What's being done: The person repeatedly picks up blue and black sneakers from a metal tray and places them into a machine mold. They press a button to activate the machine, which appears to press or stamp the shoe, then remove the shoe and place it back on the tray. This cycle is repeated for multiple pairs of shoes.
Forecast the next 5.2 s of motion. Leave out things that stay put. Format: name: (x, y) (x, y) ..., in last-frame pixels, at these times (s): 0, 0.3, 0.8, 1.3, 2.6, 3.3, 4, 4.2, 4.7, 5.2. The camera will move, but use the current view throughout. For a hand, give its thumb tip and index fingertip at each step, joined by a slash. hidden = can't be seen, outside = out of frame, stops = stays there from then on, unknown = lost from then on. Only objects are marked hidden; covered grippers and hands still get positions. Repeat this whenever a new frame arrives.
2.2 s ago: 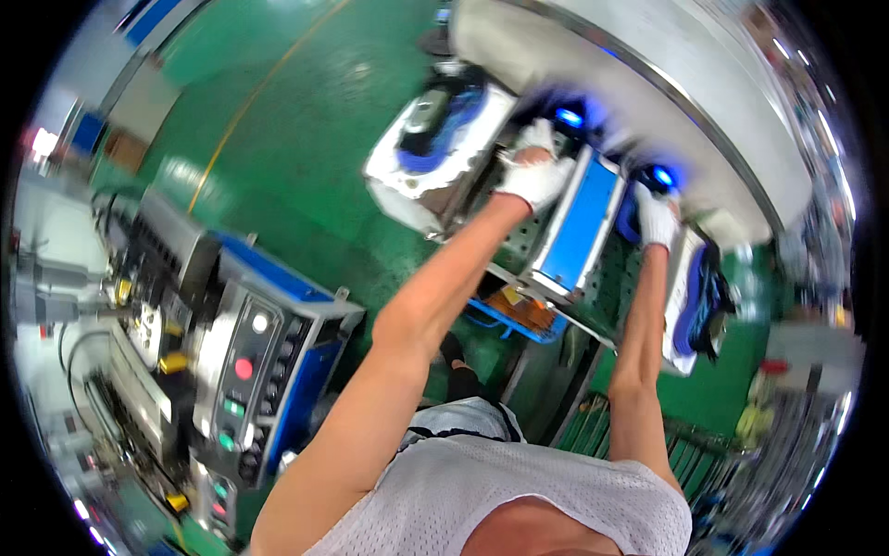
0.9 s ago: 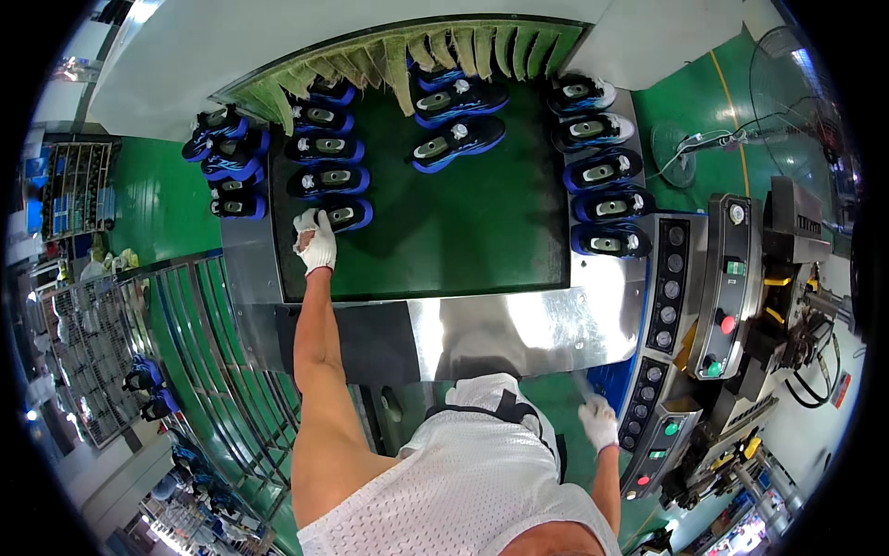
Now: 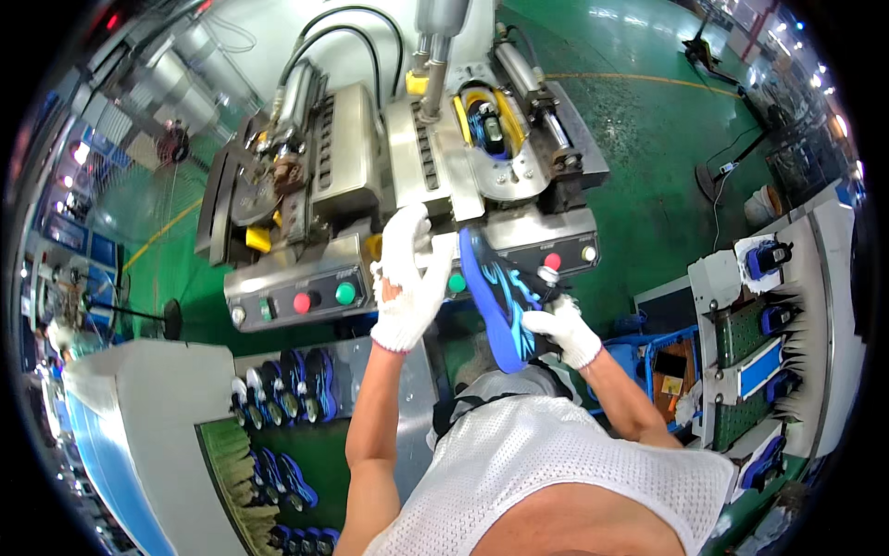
black and blue sneaker: (500, 299) (601, 236) (591, 205) (480, 127) hidden (477, 90) stops
black and blue sneaker: (488, 128) (493, 116) (483, 121) (419, 325) (397, 451) (397, 451) (397, 451) (397, 451) (393, 449) (405, 459)
black and blue sneaker: (299, 481) (299, 481) (299, 481) (299, 481) (305, 476) (354, 401) (414, 212) (404, 234) (369, 253) (369, 237)
left hand: (451, 247)/(422, 212) (500, 134)/(471, 127) (484, 118)/(465, 121) (415, 360)/(389, 342) (317, 479)/(302, 480) (346, 408)/(323, 388) (327, 388)/(309, 388) (360, 440)/(341, 446) (396, 442)/(371, 444) (290, 235)/(273, 223)
right hand: (522, 319)/(515, 289) (601, 286)/(591, 272) (600, 258)/(601, 249) (477, 125)/(489, 123) (491, 342)/(489, 331) (370, 380)/(358, 388) (474, 223)/(426, 223) (467, 232)/(418, 234) (423, 257)/(419, 254) (423, 273)/(414, 255)

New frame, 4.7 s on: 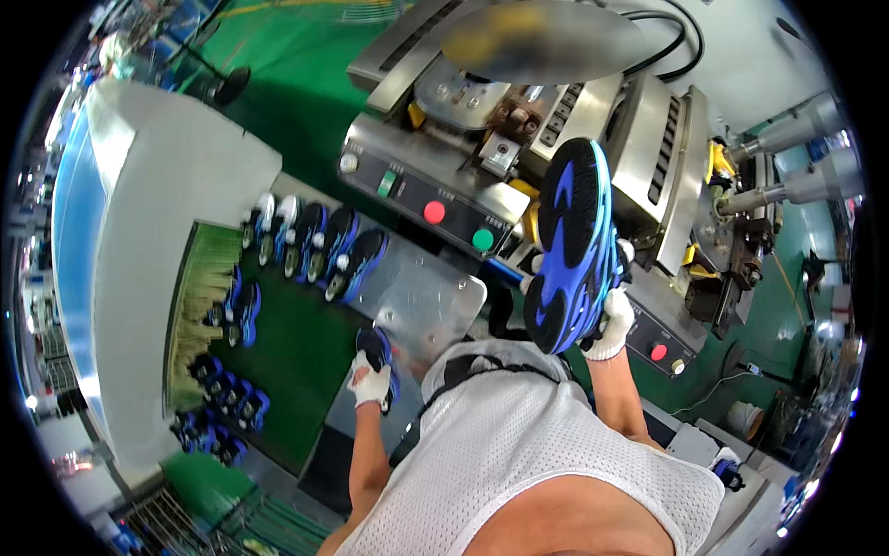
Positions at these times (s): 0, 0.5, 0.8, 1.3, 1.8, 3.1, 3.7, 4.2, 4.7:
black and blue sneaker: (572, 246) (624, 210) (627, 218) (571, 100) (483, 74) hidden hidden (559, 65) hidden
black and blue sneaker: hidden (508, 61) (505, 58) (453, 55) (307, 356) (383, 373) stops
black and blue sneaker: (253, 410) (253, 410) (253, 410) (253, 410) (253, 410) (254, 421) (259, 409) (485, 348) (717, 387)
left hand: (386, 364)/(361, 347) (473, 123)/(463, 95) (501, 77)/(486, 45) (435, 77)/(405, 37) (317, 370)/(285, 358) (267, 411)/(256, 423) (262, 408)/(259, 406) (509, 378)/(525, 361) (613, 321)/(625, 292)
right hand: (598, 285)/(593, 275) (584, 294)/(578, 262) (578, 317)/(577, 284) (564, 192)/(561, 178) (500, 65)/(514, 66) (518, 304)/(518, 263) (424, 385)/(434, 346) (482, 362)/(495, 326) (682, 405)/(680, 366)

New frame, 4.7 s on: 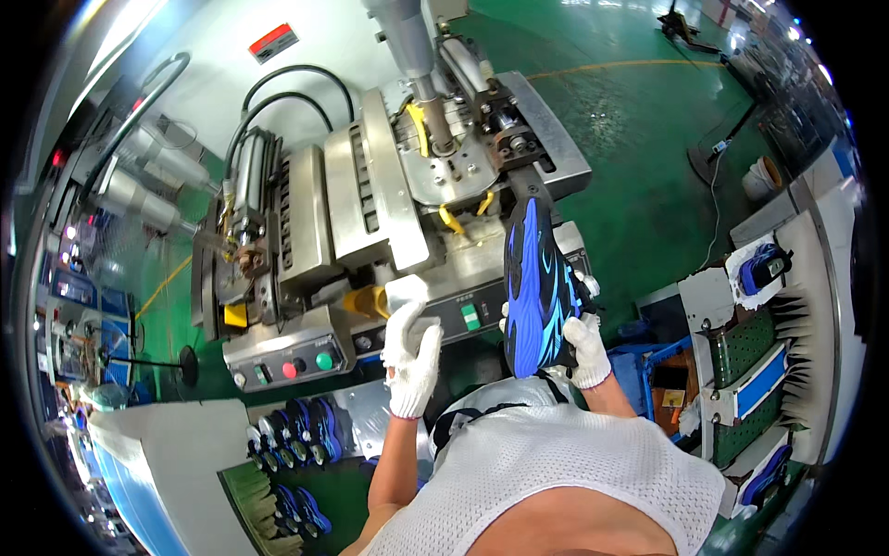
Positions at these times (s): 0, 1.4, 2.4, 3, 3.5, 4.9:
black and blue sneaker: (436, 145) (436, 145) (425, 192) (387, 459) (393, 454) (618, 420)
black and blue sneaker: (399, 484) (399, 484) (399, 484) (399, 484) (399, 484) (568, 405)
black and blue sneaker: (539, 288) (536, 286) (524, 223) (449, 170) (464, 144) (464, 144)
left hand: (432, 332)/(415, 307) (444, 210)/(421, 190) (416, 206)/(401, 196) (393, 459)/(375, 466) (416, 445)/(402, 461) (548, 435)/(519, 406)
right hand: (558, 326)/(534, 293) (546, 324)/(542, 302) (534, 248)/(536, 243) (434, 166)/(454, 157) (414, 324)/(392, 290) (607, 435)/(610, 422)

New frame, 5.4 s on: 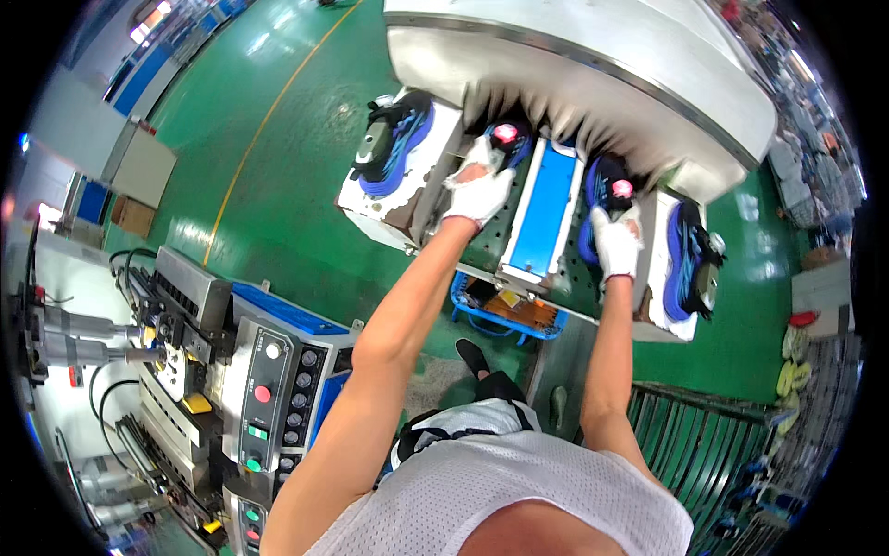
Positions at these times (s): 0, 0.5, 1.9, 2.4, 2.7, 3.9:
black and blue sneaker: hidden hidden (180, 511) (171, 471) (183, 458) (393, 534)
black and blue sneaker: outside outside (356, 534) (234, 447) (245, 437) (185, 428)
left hand: (511, 172)/(483, 138) (388, 400)/(389, 398) outside (186, 473)/(176, 475) (186, 451)/(180, 459) (401, 517)/(409, 534)
right hand: (595, 209)/(632, 200) (394, 310)/(388, 292) (316, 554)/outside (228, 479)/(224, 464) (228, 464)/(227, 444) (172, 423)/(177, 423)

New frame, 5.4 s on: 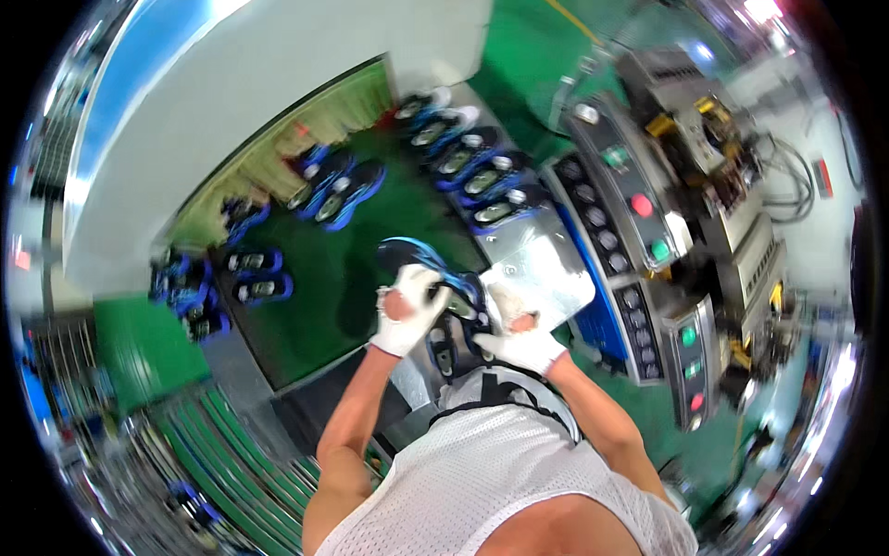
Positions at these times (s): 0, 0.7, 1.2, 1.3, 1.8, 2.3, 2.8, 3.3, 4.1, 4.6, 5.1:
black and blue sneaker: (472, 327) (472, 327) (472, 327) (472, 327) (472, 327) (472, 327) (472, 327) (472, 327) (469, 313) (546, 307) (636, 513)
black and blue sneaker: (762, 308) (762, 308) (762, 308) (762, 308) (749, 315) (740, 300) (693, 321) (487, 294) (511, 301) (583, 334) (614, 550)
black and blue sneaker: (433, 275) (721, 410) (723, 420) (728, 421) (716, 423) (701, 418) (750, 307) (738, 300) (750, 313) stops
left hand: (442, 292)/(435, 283) (701, 354)/(717, 337) (733, 356)/(742, 340) (744, 346)/(751, 329) (744, 311)/(744, 285) (743, 297)/(736, 282) (665, 327)/(657, 301) (491, 317)/(456, 308) (488, 336)/(457, 319) (534, 336)/(517, 325) (623, 509)/(641, 488)
right hand: (490, 329)/(497, 287) (688, 421)/(687, 398) (694, 433)/(697, 417) (699, 432)/(703, 416) (685, 431)/(681, 427) (675, 432)/(673, 427) (752, 309)/(748, 310) (733, 287)/(732, 295) (514, 336)/(533, 306) (570, 350)/(565, 357) (599, 541)/(588, 536)

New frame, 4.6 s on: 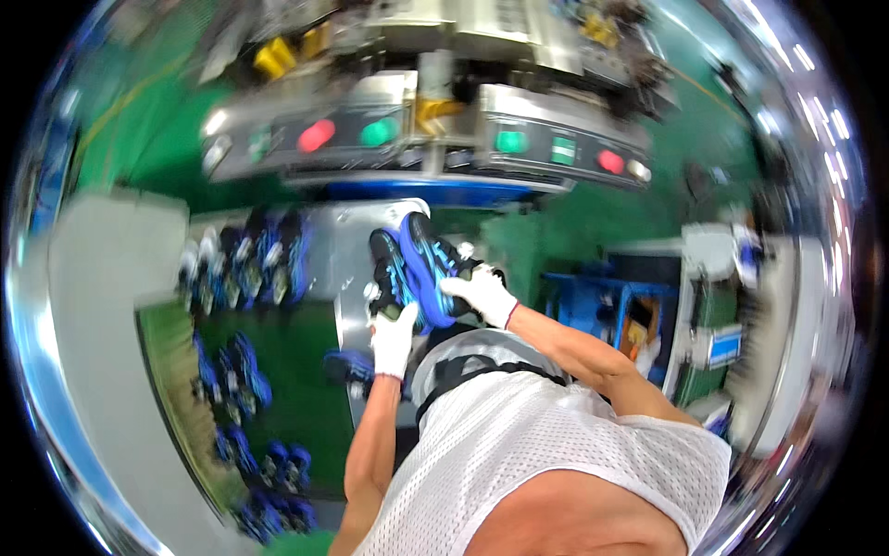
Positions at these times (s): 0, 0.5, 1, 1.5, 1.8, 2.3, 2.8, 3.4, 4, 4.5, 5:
black and blue sneaker: (394, 278) (718, 318) hidden hidden hidden hidden hidden hidden hidden hidden hidden
black and blue sneaker: (433, 268) (710, 354) (729, 337) (746, 321) hidden hidden hidden hidden hidden hidden hidden
black and blue sneaker: hidden hidden hidden hidden hidden hidden hidden outside (324, 19) (267, 28) (329, 315)
black and blue sneaker: (247, 373) (247, 373) (247, 373) (247, 373) (251, 378) (267, 370) (361, 300) (472, 79) (488, 112) (376, 29) (345, 26)
left hand: (414, 307)/(399, 310) (672, 324)/(670, 284) (727, 319)/(727, 301) (427, 272)/(416, 273) (267, 365)/(259, 366) (272, 370)/(255, 374) (339, 312)/(306, 285) (321, 64)/(317, 44) (332, 20)/(327, 5) (260, 68)/(246, 46) (357, 335)/(335, 329)
right hand: (446, 286)/(464, 280) (686, 359)/(676, 358) (726, 366)/(730, 384) (575, 252)/(571, 239) (523, 259)/(523, 240) (501, 271)/(499, 250) (374, 282)/(355, 295) (514, 112)/(483, 97) (523, 145)/(503, 128) (399, 43)/(396, 42) (328, 14)/(337, 12)

